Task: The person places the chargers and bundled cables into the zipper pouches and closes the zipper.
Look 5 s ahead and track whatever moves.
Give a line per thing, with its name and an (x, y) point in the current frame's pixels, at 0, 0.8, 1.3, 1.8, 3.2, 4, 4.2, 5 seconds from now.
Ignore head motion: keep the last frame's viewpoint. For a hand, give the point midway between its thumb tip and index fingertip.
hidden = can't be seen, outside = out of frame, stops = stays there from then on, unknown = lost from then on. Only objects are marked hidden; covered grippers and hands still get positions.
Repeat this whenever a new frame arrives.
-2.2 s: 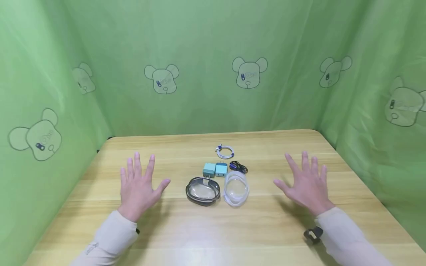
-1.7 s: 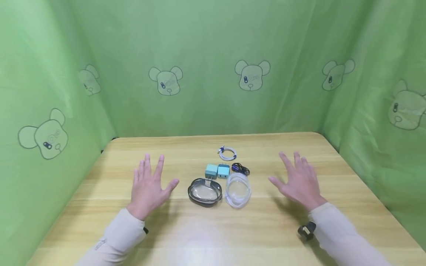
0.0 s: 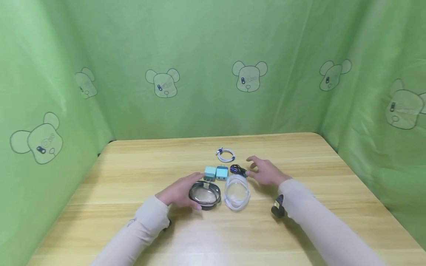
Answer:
black-rimmed clear zipper pouch: (205, 194) (206, 194) (207, 191) (208, 183) (205, 172) stops
bundled black cable with blue tie: (238, 171) (239, 170) (240, 170) (242, 170) (246, 166) (248, 163) (248, 163) (248, 160)
left hand: (214, 189) (216, 191) (216, 186) (216, 180) (212, 167) (211, 165) stops

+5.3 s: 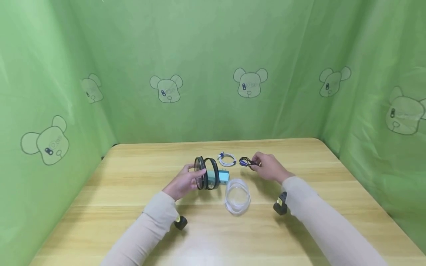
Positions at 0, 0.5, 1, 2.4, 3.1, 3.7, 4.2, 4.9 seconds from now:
bundled black cable with blue tie: (248, 162) (247, 161) (247, 158) (241, 157) (235, 159) (231, 159) (228, 159) (225, 160)
right hand: (261, 164) (260, 163) (260, 160) (255, 159) (250, 161) (246, 161) (243, 161) (240, 161)

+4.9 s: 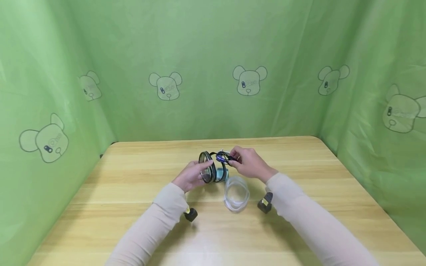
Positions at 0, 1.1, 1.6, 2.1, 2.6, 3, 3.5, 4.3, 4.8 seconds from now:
bundled black cable with blue tie: (225, 158) (223, 159) (223, 160) (222, 160) (222, 162) (221, 163) (221, 164) (220, 166) (218, 166)
left hand: (218, 162) (224, 162) (224, 162) (225, 162) (224, 158) stops
right hand: (239, 159) (238, 161) (236, 161) (235, 161) (234, 162) stops

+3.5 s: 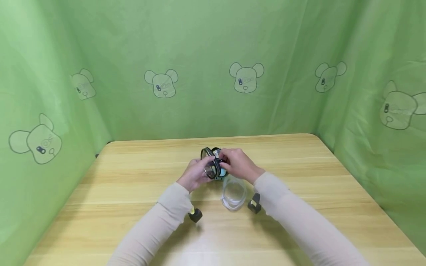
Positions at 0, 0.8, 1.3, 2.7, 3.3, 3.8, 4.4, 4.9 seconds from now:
bundled black cable with blue tie: (218, 163) (217, 164) (215, 165) (218, 172) (217, 172) (214, 171) stops
left hand: (224, 158) (225, 157) (224, 157) (220, 159) (217, 158) (215, 158) stops
right hand: (230, 162) (230, 163) (229, 163) (233, 157) (237, 157) (237, 160) (235, 163) (233, 166)

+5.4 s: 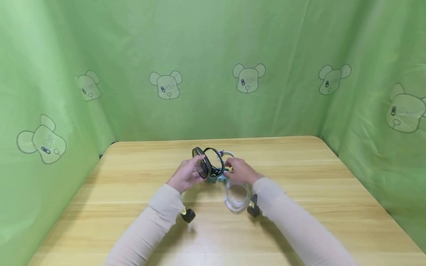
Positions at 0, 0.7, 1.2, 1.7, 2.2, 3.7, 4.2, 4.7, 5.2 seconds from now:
light blue charger: (224, 177) (225, 174) (224, 175) (225, 173) (227, 170) (229, 166) (229, 165) stops

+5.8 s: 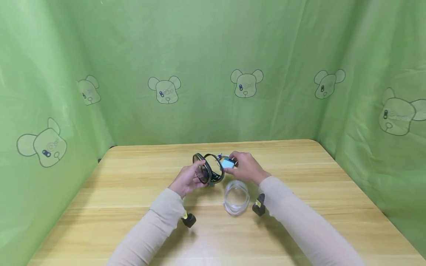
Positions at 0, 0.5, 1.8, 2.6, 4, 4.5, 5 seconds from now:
light blue charger: (228, 163) (229, 161) (230, 156) (229, 156) (220, 158) stops
right hand: (237, 165) (238, 162) (239, 158) (238, 157) (229, 160) stops

